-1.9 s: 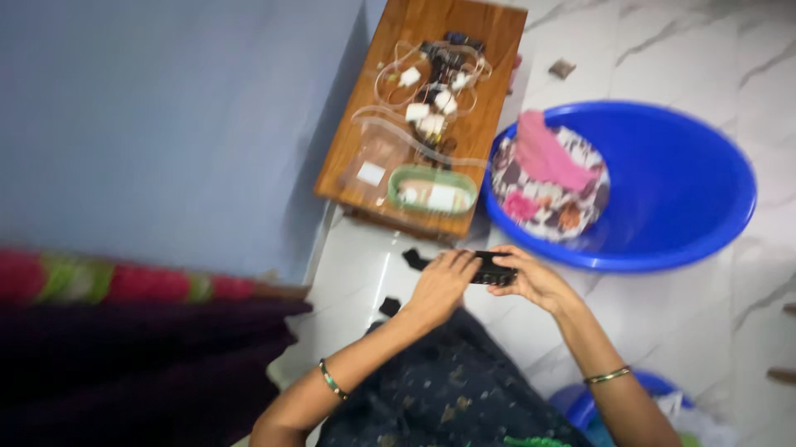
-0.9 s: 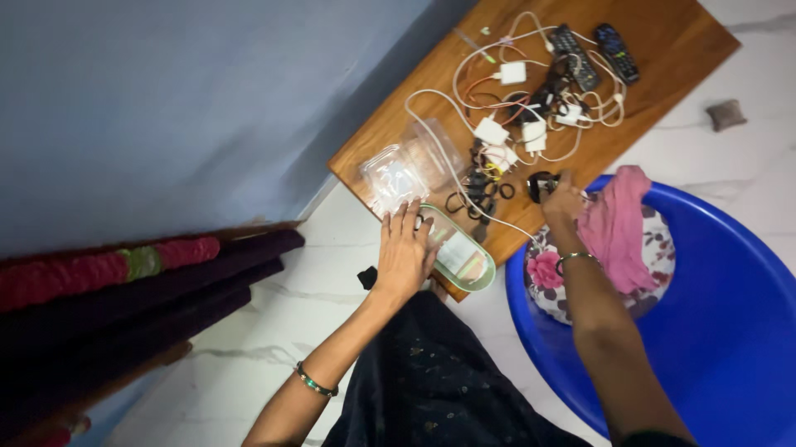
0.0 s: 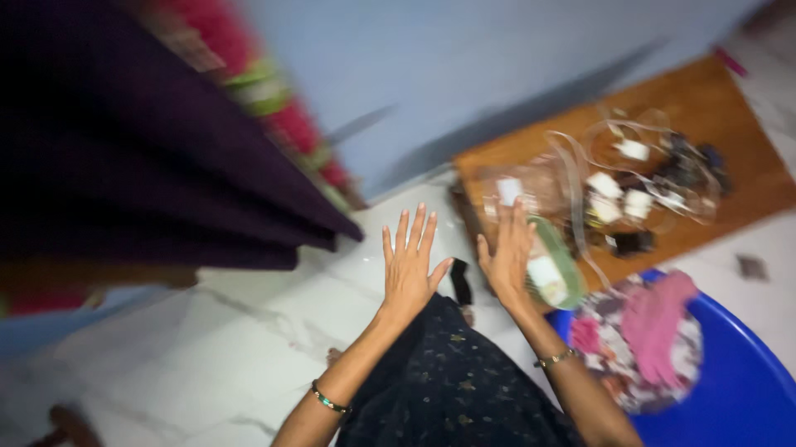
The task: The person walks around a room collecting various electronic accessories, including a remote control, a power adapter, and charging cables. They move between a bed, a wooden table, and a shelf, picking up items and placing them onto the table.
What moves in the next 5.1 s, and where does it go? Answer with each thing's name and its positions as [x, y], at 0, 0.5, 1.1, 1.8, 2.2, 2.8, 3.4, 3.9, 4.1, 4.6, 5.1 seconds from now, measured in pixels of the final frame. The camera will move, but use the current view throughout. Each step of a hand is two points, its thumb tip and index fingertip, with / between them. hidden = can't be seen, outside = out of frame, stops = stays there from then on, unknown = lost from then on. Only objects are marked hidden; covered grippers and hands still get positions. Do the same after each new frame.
left hand: [451, 258]/[432, 212] [97, 364]/[14, 359] outside outside outside outside outside outside outside outside outside
right hand: [481, 237]/[503, 201] [128, 379]/[79, 357] outside outside outside outside outside outside outside outside outside

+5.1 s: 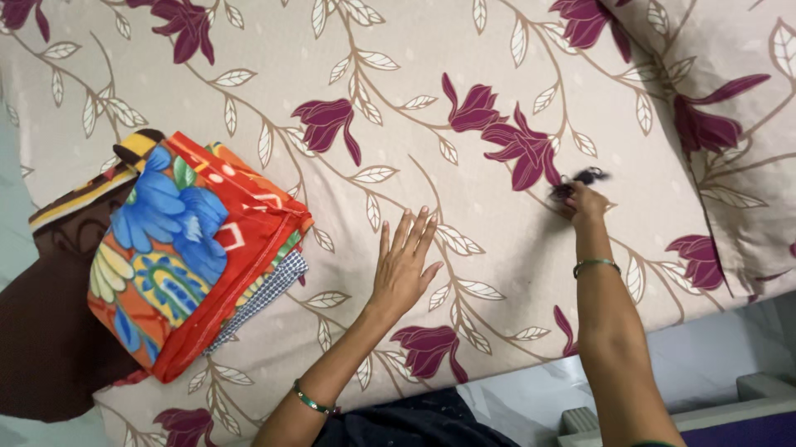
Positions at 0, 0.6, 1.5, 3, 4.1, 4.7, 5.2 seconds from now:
coiled black cable: [577, 184] [435, 258] outside outside outside outside outside
left hand: [440, 266]/[433, 218] [420, 252]/[441, 248] outside outside outside outside outside
right hand: [572, 174]/[572, 182] [457, 260]/[444, 251] outside outside outside outside outside

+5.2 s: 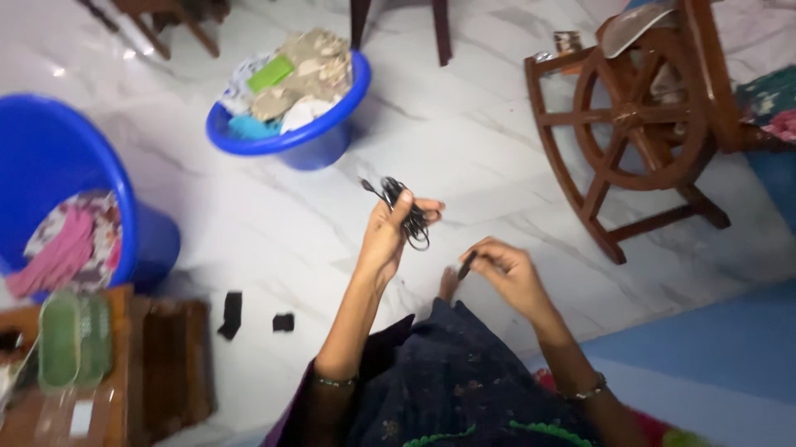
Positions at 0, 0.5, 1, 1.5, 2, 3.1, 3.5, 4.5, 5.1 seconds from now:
coiled black cable: [404, 211] [514, 91] [582, 22] outside outside outside outside outside outside
black elastic band: [466, 264] [553, 108] [588, 36] outside outside outside outside outside hidden
left hand: [407, 188]/[425, 203] [529, 64]/[529, 91] outside/[594, 24] outside outside outside outside outside outside
right hand: [473, 262]/[466, 262] [561, 107]/[556, 111] [599, 28]/[584, 30] outside outside outside outside outside outside

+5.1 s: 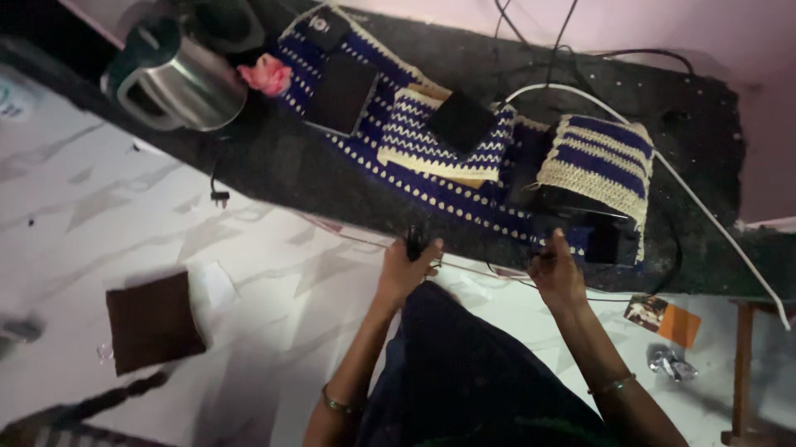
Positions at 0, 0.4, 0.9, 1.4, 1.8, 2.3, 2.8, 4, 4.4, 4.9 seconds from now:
coiled black cable: [415, 245] [440, 217] [482, 184] [464, 169] [483, 187] [547, 200] [536, 194] [315, 149] [306, 134] [299, 134]
left hand: [439, 242]/[434, 248] [464, 217]/[458, 223] [506, 187]/[497, 191] [488, 174]/[480, 182] [503, 195]/[496, 192] [549, 215]/[567, 172] [548, 205]/[544, 189] [334, 140]/[330, 147] [319, 128]/[305, 125] [306, 122]/[297, 119]
right hand: [560, 234]/[551, 248] [550, 264]/[545, 266] [599, 273]/[632, 271] [594, 256]/[615, 259] [589, 259]/[608, 273] [587, 263]/[608, 277] [617, 282]/[632, 285] [586, 25]/[578, 26] [601, 52]/[570, 46] [374, 50]/[385, 44]

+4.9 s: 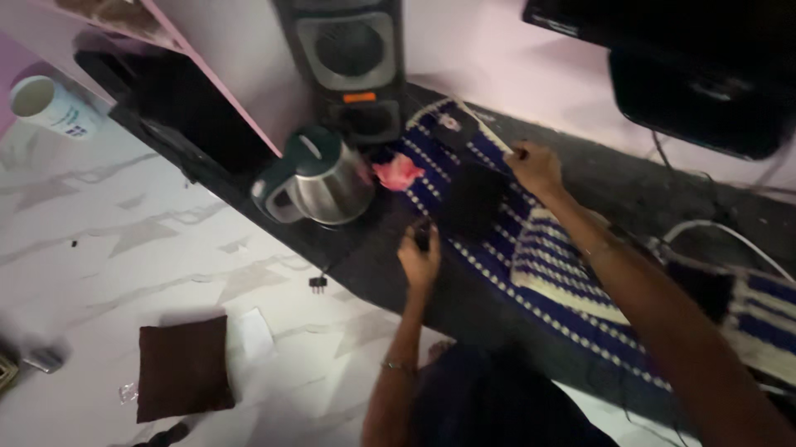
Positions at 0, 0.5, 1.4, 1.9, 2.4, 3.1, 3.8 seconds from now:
coiled black cable: [423, 236] [425, 234] [417, 234] outside outside outside outside
square black device with round logo: [454, 127] [458, 124] [656, 326] outside outside outside outside
left hand: [433, 226]/[421, 219] [435, 225]/[425, 218] [424, 224]/[414, 218] outside outside outside outside
right hand: [505, 155]/[514, 148] [451, 144]/[468, 106] [666, 329]/[662, 327] outside outside outside outside

